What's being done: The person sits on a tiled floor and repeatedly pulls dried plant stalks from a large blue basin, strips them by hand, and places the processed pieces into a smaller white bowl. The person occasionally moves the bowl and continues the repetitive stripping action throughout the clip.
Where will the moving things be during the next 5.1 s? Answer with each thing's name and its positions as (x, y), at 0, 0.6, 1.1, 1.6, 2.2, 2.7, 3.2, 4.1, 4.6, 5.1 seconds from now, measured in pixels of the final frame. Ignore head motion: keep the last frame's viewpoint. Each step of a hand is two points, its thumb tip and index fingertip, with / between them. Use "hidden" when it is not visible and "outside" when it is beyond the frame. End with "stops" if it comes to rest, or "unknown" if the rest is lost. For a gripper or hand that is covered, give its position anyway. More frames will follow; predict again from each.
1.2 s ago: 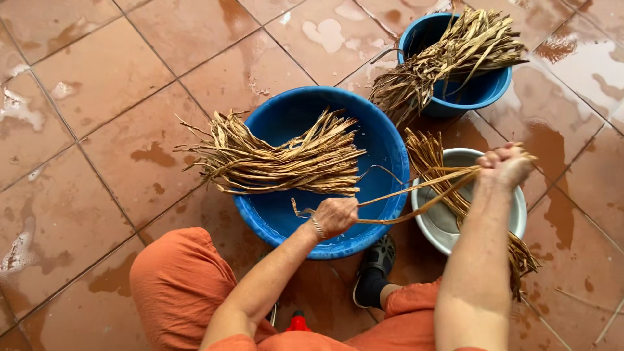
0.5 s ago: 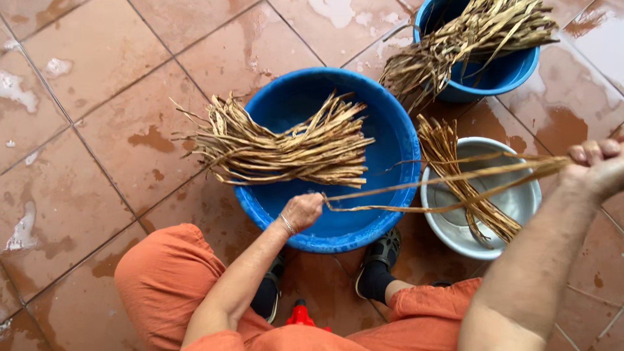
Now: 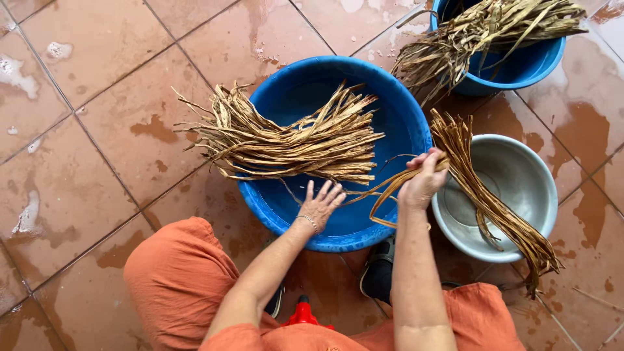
small bunch of dried plant stalks: (392, 185) (329, 183) (382, 171) (338, 216) (377, 191) (370, 202) (365, 211) (421, 203) (346, 217) (355, 219)
left hand: (324, 209)/(341, 191) (338, 213)/(337, 177) (329, 204)/(326, 182) (332, 172)/(329, 164) (367, 203)/(367, 193) (375, 189)/(376, 189) (386, 210)/(381, 213) (331, 208)/(329, 207) (306, 210)/(307, 207) (330, 153)/(332, 148)
right hand: (438, 149)/(433, 148) (345, 158)/(337, 153) (446, 154)/(440, 150) (374, 184)/(371, 182) (397, 168)/(398, 165) (387, 182)/(376, 182) (405, 177)/(400, 182) (526, 167)/(513, 177) (361, 194)/(363, 191) (371, 187)/(376, 182)

